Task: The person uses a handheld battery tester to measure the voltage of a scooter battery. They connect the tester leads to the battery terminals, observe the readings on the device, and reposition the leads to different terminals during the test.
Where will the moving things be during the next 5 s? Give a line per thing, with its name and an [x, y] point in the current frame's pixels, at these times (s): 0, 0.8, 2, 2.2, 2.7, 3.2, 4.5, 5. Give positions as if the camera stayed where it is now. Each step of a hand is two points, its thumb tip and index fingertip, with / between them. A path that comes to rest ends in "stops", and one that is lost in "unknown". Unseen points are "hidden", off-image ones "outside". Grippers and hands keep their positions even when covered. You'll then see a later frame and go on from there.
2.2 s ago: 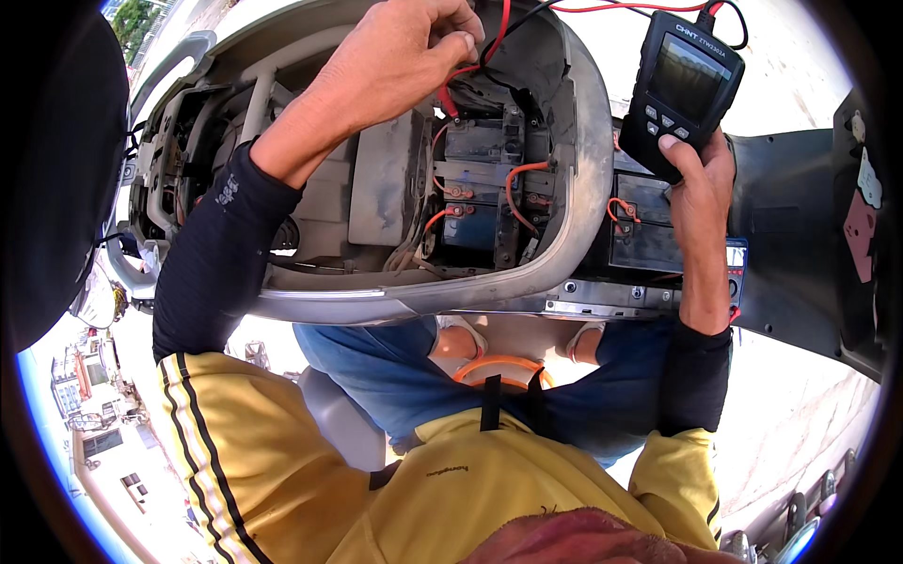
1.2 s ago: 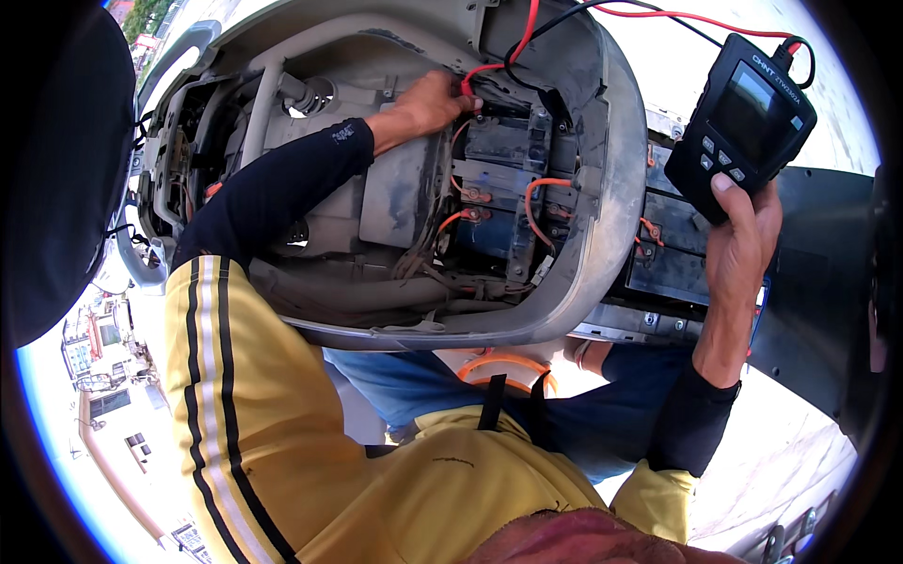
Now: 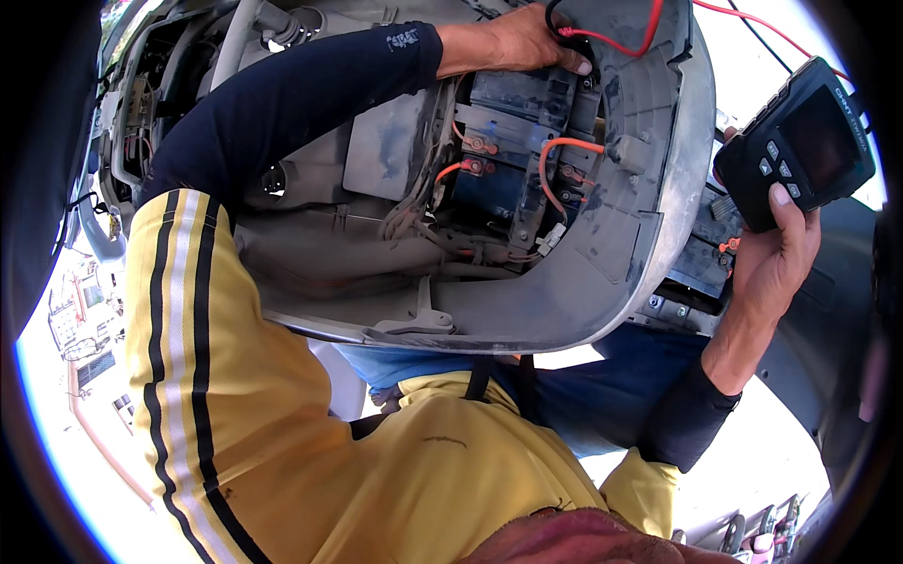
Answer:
red test lead clamp: [564, 32] [565, 36] [557, 75] [555, 84] [543, 94] [532, 62] [582, 82] [586, 120]
black test lead clamp: [584, 68] [585, 65] [552, 126] [552, 151] [540, 151] [556, 107] [589, 119] [585, 151]
left hand: [584, 60]/[586, 45] [585, 58]/[580, 49] [562, 120]/[540, 96] [559, 161]/[570, 144] [542, 161]/[558, 129] [551, 115]/[547, 92] [593, 134]/[567, 122] [573, 171]/[559, 147]

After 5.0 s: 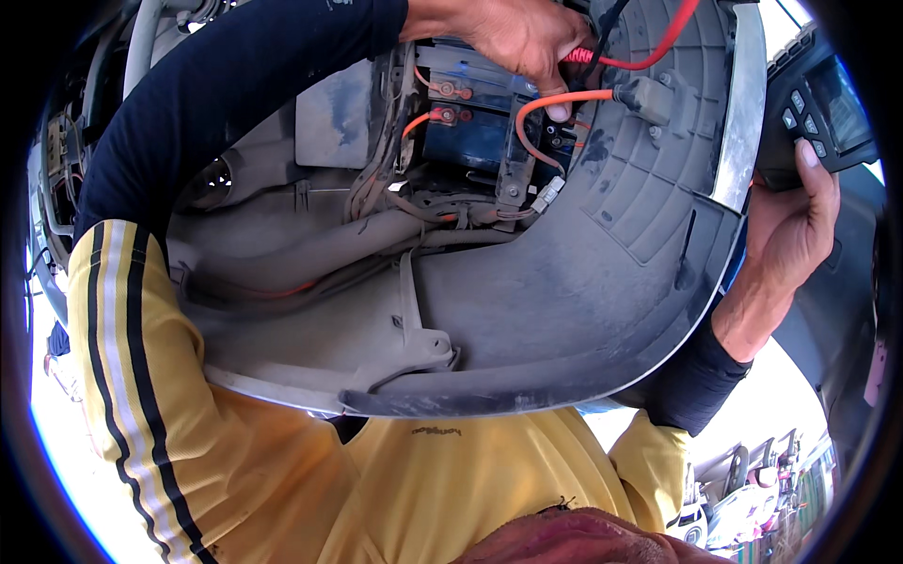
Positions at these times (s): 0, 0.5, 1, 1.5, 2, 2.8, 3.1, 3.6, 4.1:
red test lead clamp: [577, 56] [582, 69] [582, 81] [583, 77] [585, 69] [582, 67] [584, 71] [588, 80] [595, 78]
black test lead clamp: [578, 93] [582, 111] [577, 124] [581, 122] [584, 121] [577, 119] [578, 120] [583, 120] [586, 116]
left hand: [566, 116]/[545, 88] [568, 130]/[563, 111] [562, 137]/[553, 115] [568, 141]/[558, 120] [578, 134]/[565, 118] [566, 135]/[557, 114] [569, 135]/[556, 113] [571, 135]/[561, 118] [575, 132]/[553, 111]
right hand: [812, 151]/[801, 116] [817, 152]/[804, 118] [820, 167]/[803, 132] unknown

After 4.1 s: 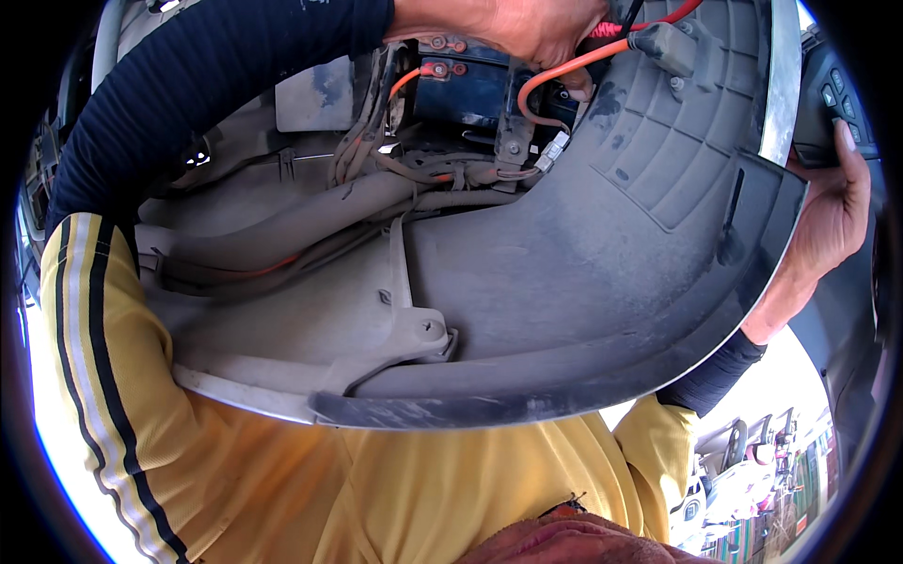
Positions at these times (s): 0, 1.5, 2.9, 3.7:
red test lead clamp: [604, 30] [569, 9] [436, 24] [465, 11]
left hand: [583, 86]/[558, 63] [569, 63]/[553, 41] [445, 52]/[446, 26] [482, 36]/[469, 25]

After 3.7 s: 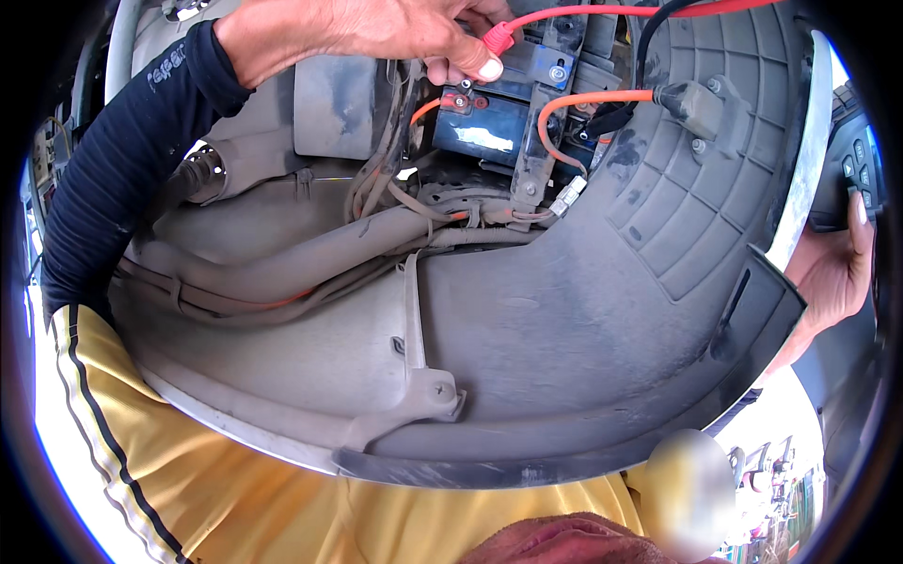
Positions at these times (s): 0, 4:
red test lead clamp: [490, 47] [485, 67]
left hand: [507, 76]/[493, 59] [501, 96]/[472, 62]

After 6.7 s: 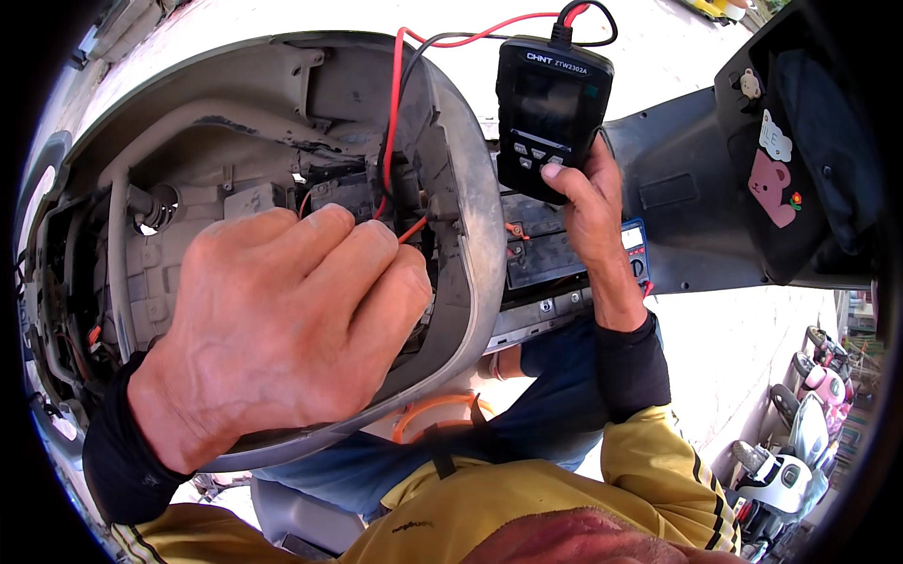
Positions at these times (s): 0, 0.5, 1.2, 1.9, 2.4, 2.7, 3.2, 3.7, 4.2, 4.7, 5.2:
black handheld battery tester: [550, 117] [552, 118] [548, 116] [527, 125] [520, 126] [519, 127] [517, 128] [524, 124] [522, 123] [518, 124] [529, 124]
left hand: [346, 304]/[379, 262] [349, 303]/[382, 264] [349, 301]/[381, 265] [352, 304]/[381, 267] [350, 305]/[379, 268] [348, 306]/[377, 270] [355, 312]/[384, 275] [445, 414]/[475, 429] [481, 445]/[501, 447] [490, 431]/[511, 440] [472, 413]/[492, 422]
right hand: [551, 167]/[544, 122] [551, 166]/[544, 120] [553, 163]/[547, 121] [534, 163]/[533, 132] stops

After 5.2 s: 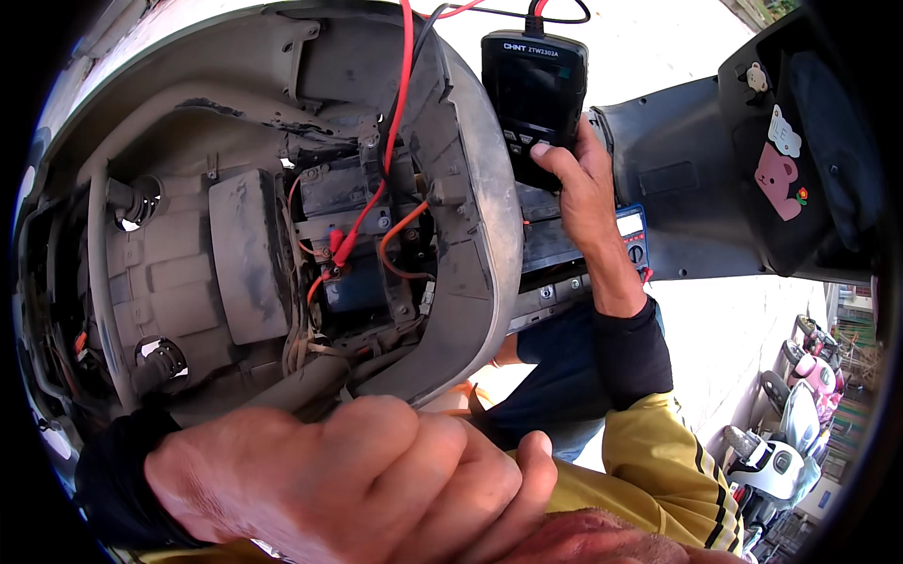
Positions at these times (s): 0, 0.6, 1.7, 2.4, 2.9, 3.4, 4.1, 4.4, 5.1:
left hand: [498, 417]/[520, 426] [492, 417]/[519, 421] [518, 412]/[528, 419] [507, 410]/[514, 421] [509, 413]/[529, 420] [489, 417]/[515, 424] [508, 409]/[515, 420] [495, 419]/[514, 426] [512, 412]/[526, 421]

